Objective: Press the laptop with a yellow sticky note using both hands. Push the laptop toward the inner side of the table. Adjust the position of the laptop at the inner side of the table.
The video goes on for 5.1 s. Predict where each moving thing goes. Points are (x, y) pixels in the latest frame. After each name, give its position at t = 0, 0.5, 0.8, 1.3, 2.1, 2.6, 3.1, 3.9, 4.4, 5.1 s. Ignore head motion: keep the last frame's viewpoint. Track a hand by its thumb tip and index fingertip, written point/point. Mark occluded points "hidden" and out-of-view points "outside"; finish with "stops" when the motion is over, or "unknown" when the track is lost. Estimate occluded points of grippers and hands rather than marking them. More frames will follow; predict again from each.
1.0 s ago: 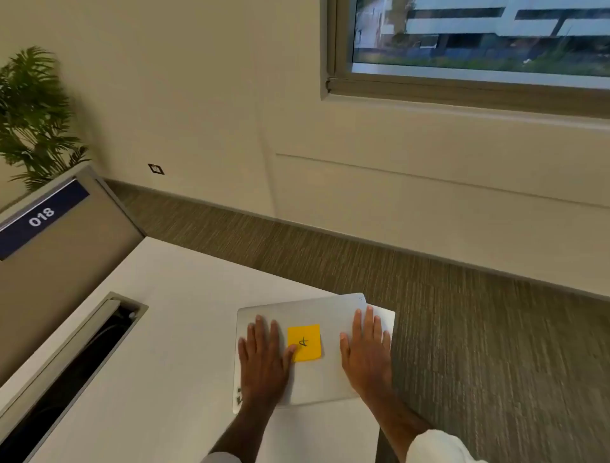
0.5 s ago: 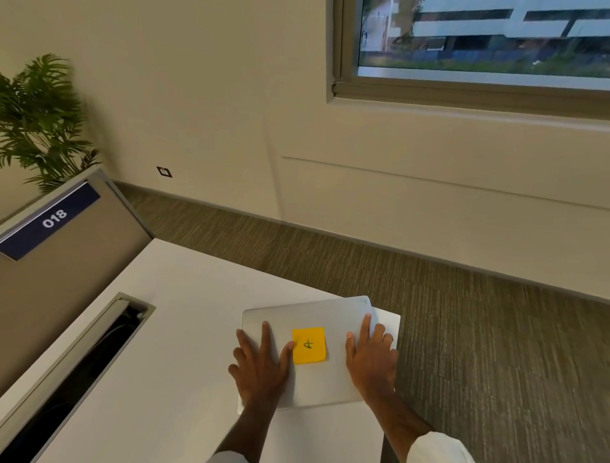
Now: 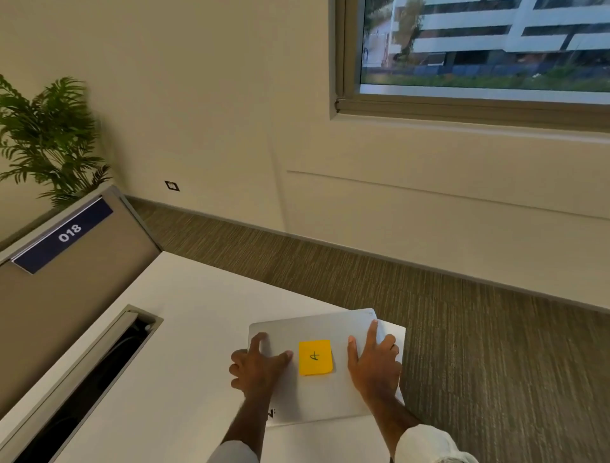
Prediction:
silver laptop with yellow sticky note: (316, 363) (318, 368) (310, 373) (273, 396) outside outside outside outside outside outside
left hand: (293, 353)/(266, 339) (289, 359)/(262, 334) (279, 364)/(252, 339) (239, 392)/(206, 367) outside outside outside outside outside outside
right hand: (351, 339)/(376, 327) (355, 338)/(380, 318) (347, 341)/(371, 320) (309, 355)/(334, 327) (213, 423)/(242, 373) outside/(165, 425) outside outside outside outside

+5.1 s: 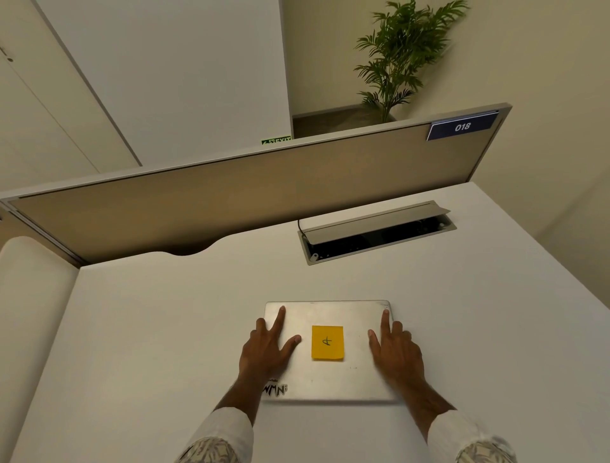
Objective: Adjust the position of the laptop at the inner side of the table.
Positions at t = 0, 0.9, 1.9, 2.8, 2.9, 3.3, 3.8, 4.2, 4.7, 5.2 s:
silver laptop with yellow sticky note: (328, 348) (328, 350) (327, 346) (321, 345) (318, 345) (303, 348) stops
left hand: (299, 336)/(281, 307) (302, 341)/(278, 312) (305, 327)/(271, 311) (297, 331)/(259, 311) (294, 332)/(254, 313) (276, 338)/(234, 323) (276, 341)/(238, 325) (275, 341)/(237, 325) (274, 342)/(238, 325) (269, 347)/(233, 337)
right hand: (371, 334)/(389, 313) (369, 341)/(394, 319) (360, 335)/(387, 315) (353, 327)/(377, 300) (350, 325)/(373, 299) (331, 324)/(352, 295) (333, 328)/(354, 300) stops

